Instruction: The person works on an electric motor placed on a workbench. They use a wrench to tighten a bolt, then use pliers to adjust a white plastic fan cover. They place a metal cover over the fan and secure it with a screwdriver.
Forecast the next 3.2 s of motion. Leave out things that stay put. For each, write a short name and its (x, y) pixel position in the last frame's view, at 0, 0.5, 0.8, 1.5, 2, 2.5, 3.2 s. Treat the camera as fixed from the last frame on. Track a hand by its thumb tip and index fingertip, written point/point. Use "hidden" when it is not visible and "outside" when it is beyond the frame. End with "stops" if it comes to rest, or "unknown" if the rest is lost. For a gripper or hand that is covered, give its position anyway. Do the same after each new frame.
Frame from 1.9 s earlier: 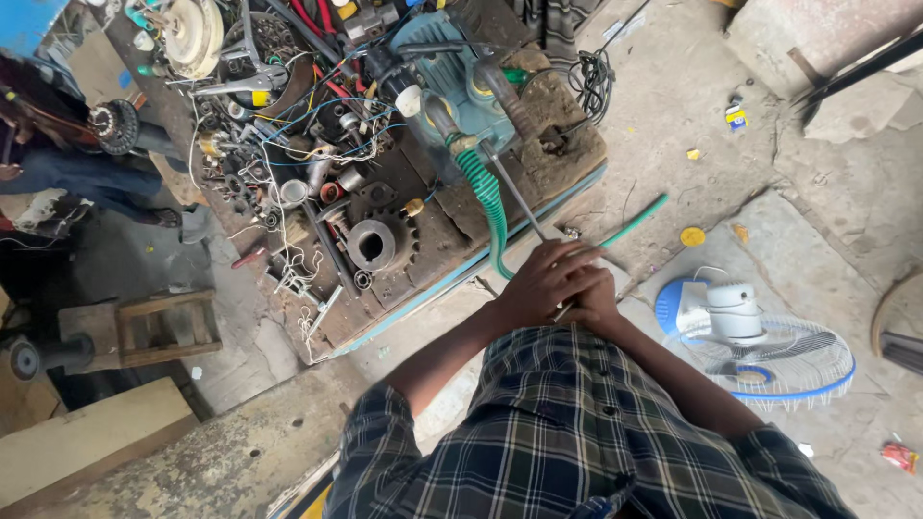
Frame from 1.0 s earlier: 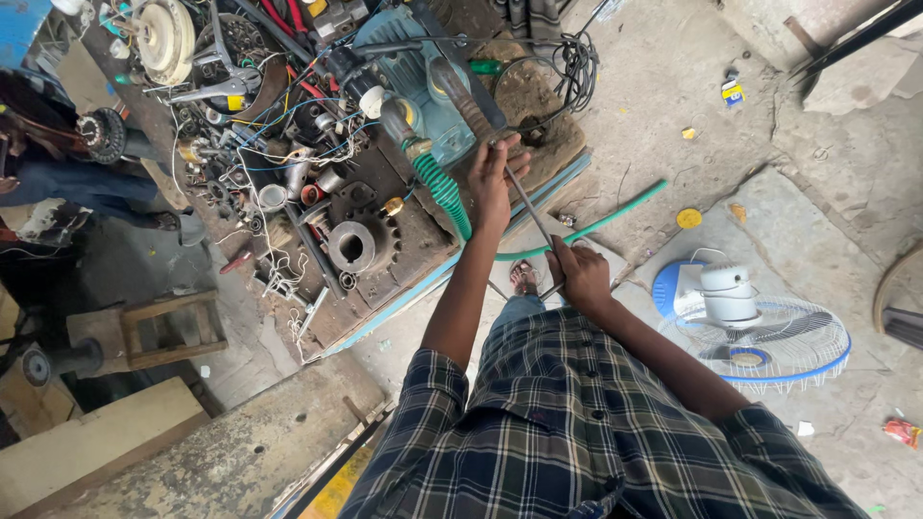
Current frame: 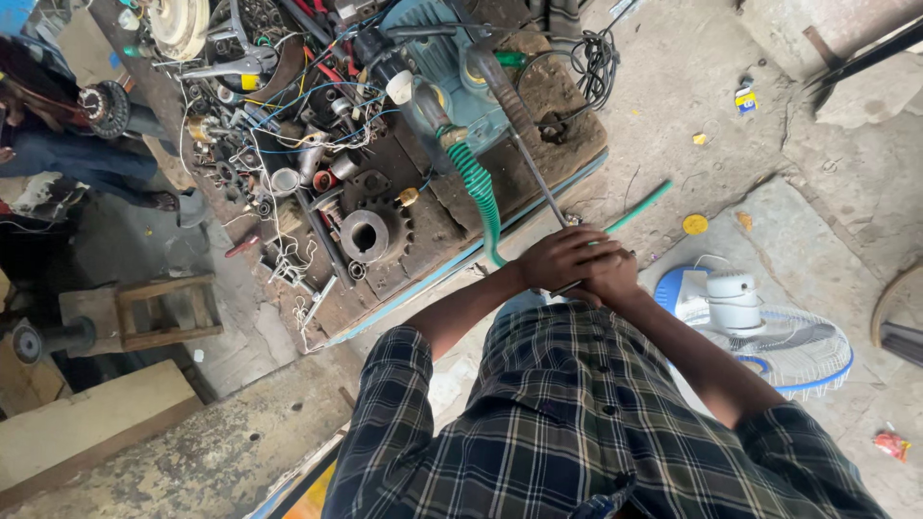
T-handle socket wrench: (551, 203) (552, 198) (552, 192) (532, 223) (525, 213) stops
left hand: (600, 309)/(620, 262) (605, 300)/(619, 258) (613, 299)/(630, 251) (508, 147)/(514, 142) (539, 245)/(548, 216) (591, 292)/(588, 261) (588, 281)/(585, 264)
right hand: (573, 270)/(573, 250) (567, 291)/(578, 259) (574, 261)/(582, 246) (548, 257)/(554, 240) (535, 266)/(546, 240) (546, 282)/(547, 262) (540, 282)/(537, 264)

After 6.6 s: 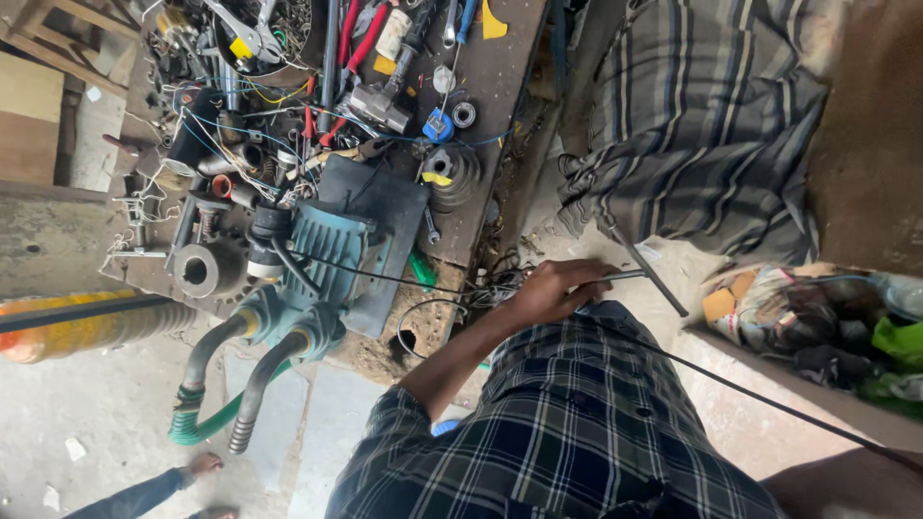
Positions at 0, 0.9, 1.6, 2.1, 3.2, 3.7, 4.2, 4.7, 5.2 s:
T-handle socket wrench: (606, 277) (564, 261) (430, 250) (470, 14) (405, 17) stops
teal electric pump motor: (317, 267) (317, 267) (317, 267) (322, 266) (334, 279) stops
black power cord: (635, 343) (392, 278) stops
left hand: (599, 293)/(615, 272) (565, 277)/(561, 280) (492, 227)/(492, 187) (319, 235)/(296, 232) (397, 227)/(383, 219) (395, 228)/(393, 224) (388, 222)/(393, 221) (392, 221)/(390, 212) (438, 212)/(438, 201)
right hand: outside (605, 242)/(607, 248) (520, 174)/(503, 186) (559, 36)/(541, 48) outside outside outside outside (465, 22)/outside

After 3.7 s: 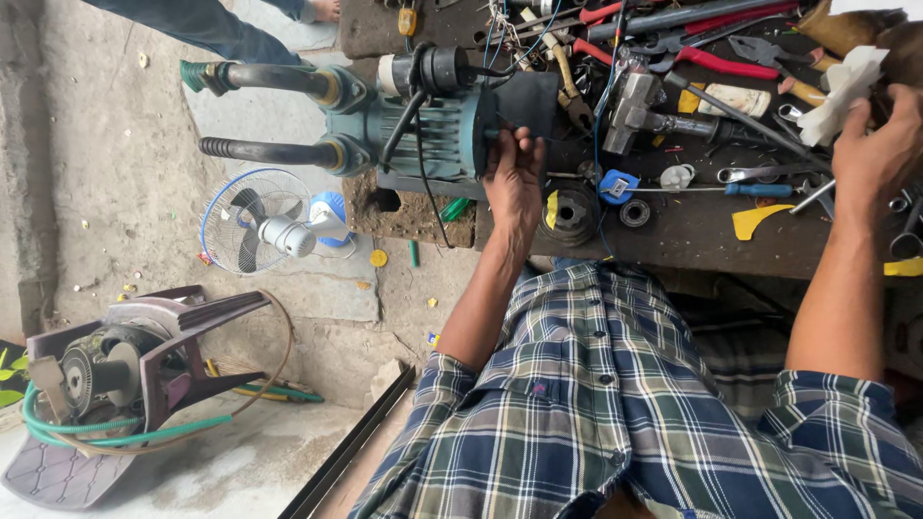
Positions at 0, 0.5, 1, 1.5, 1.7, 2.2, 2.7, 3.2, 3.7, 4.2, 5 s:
white plastic fan impeller: (842, 94) (845, 90) (869, 90) (818, 110) (814, 110) (537, 129) (535, 146) (530, 145) (525, 142) (524, 141) (523, 149)
left hand: (503, 137)/(507, 131) (507, 129)/(511, 131) (509, 134)/(519, 127) (530, 182)/(544, 174) (518, 204)/(527, 194) (473, 473)/(475, 449) (546, 163)/(550, 101) (556, 143)/(551, 103) (522, 121)/(533, 88) (527, 109)/(522, 102) (521, 174)/(538, 131)
right hand: (860, 118)/(886, 97) (830, 107)/(870, 75) (871, 120)/(876, 98) (773, 152)/(805, 115) (828, 136)/(829, 107) (571, 103)/(563, 92) (544, 118)/(531, 106) (540, 163)/(550, 124) (533, 156)/(533, 138) (546, 166)/(541, 143) (578, 137)/(572, 123)

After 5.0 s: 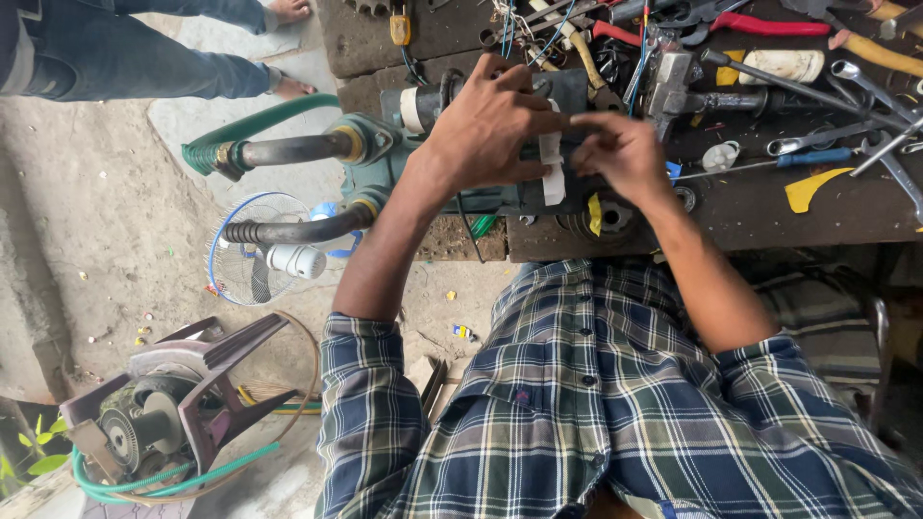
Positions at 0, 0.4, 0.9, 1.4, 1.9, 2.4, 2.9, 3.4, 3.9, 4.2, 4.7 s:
left hand: (550, 177)/(561, 128) (539, 182)/(551, 138) (550, 119)/(540, 110) (549, 113)/(543, 103) (538, 111)/(533, 105) (536, 90)/(523, 87) (542, 87)/(529, 84) (554, 98)/(542, 84) (543, 111)/(539, 103) (540, 111)/(535, 103) (530, 113)/(521, 97)
right hand: (601, 124)/(590, 108) (593, 97)/(557, 31) (684, 86)/(635, 14) (635, 103)/(582, 28) (593, 128)/(548, 34) (599, 114)/(575, 23) (545, 202)/(548, 122) (552, 192)/(555, 133) (674, 93)/(651, 3) (610, 108)/(575, 41) (563, 159)/(563, 97)

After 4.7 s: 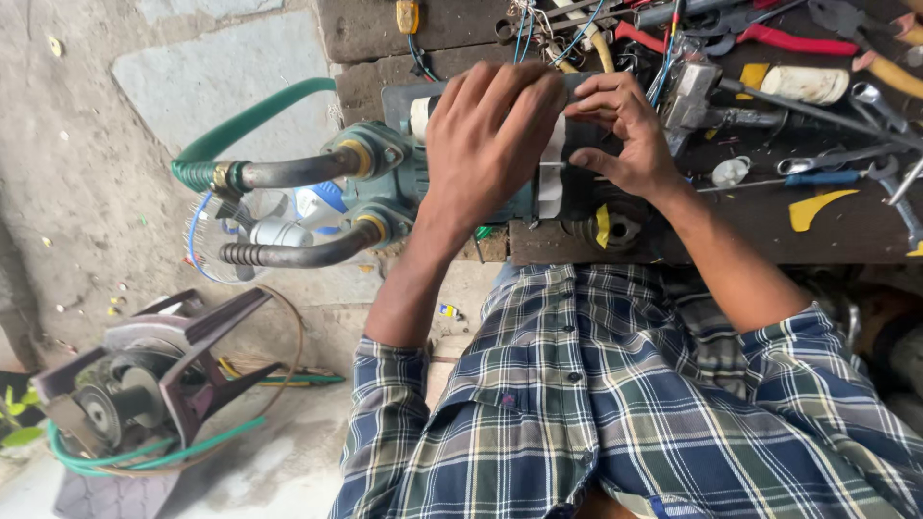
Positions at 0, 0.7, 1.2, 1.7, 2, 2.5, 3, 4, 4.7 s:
left hand: (547, 125)/(539, 110) (558, 209)/(563, 184) (589, 208)/(595, 196) (587, 206)/(594, 188) (583, 205)/(592, 185) (587, 234)/(549, 219) (608, 222)/(566, 209) (592, 220)/(584, 213) (600, 227)/(579, 216)
right hand: (572, 165)/(575, 98) (581, 173)/(547, 110) (605, 174)/(573, 125) (600, 165)/(571, 124) (594, 166)/(561, 114) (599, 180)/(561, 122) (598, 170)/(558, 118) (596, 165)/(567, 121) (599, 162)/(567, 114)

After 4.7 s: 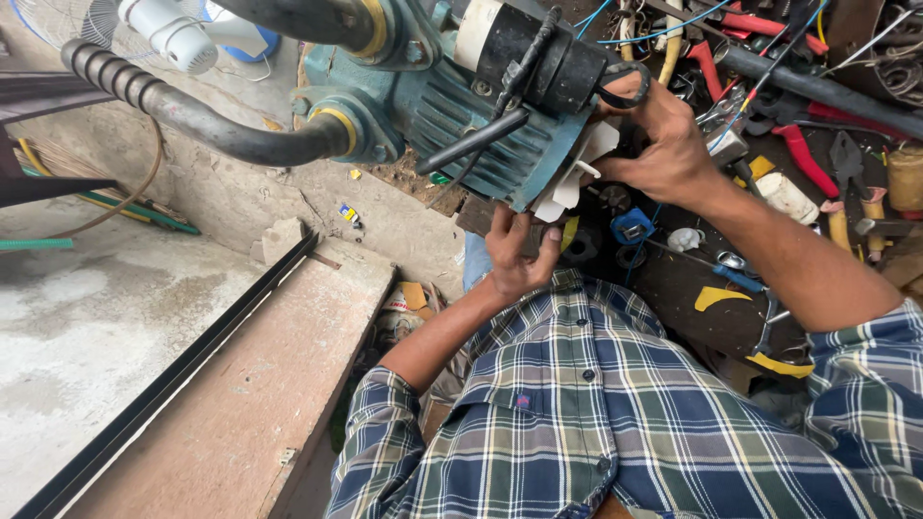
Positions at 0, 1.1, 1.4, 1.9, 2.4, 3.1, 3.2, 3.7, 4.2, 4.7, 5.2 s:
white plastic fan impeller: (577, 170) (577, 164) (577, 164) (577, 164) (577, 164) (577, 164) (577, 164) (573, 158) (566, 147) stops
small metal pin: hidden hidden hidden hidden hidden (561, 174) (560, 157) (555, 149) (556, 140) (553, 138) hidden
left hand: (552, 226)/(541, 207) (554, 251)/(578, 231) (539, 234)/(562, 221) (540, 240)/(554, 231) (538, 236)/(552, 227) (528, 182)/(555, 171) (523, 167)/(555, 154) (527, 164)/(546, 150) (531, 151)/(540, 129) (533, 150)/(540, 125) (550, 148)/(554, 132)
right hand: (589, 167)/(592, 102) (583, 253)/(589, 240) (577, 236)/(576, 218) (588, 235)/(585, 222) (591, 234)/(587, 227) (566, 176)/(580, 168) (561, 162)/(575, 154) (558, 150)/(566, 144) stops

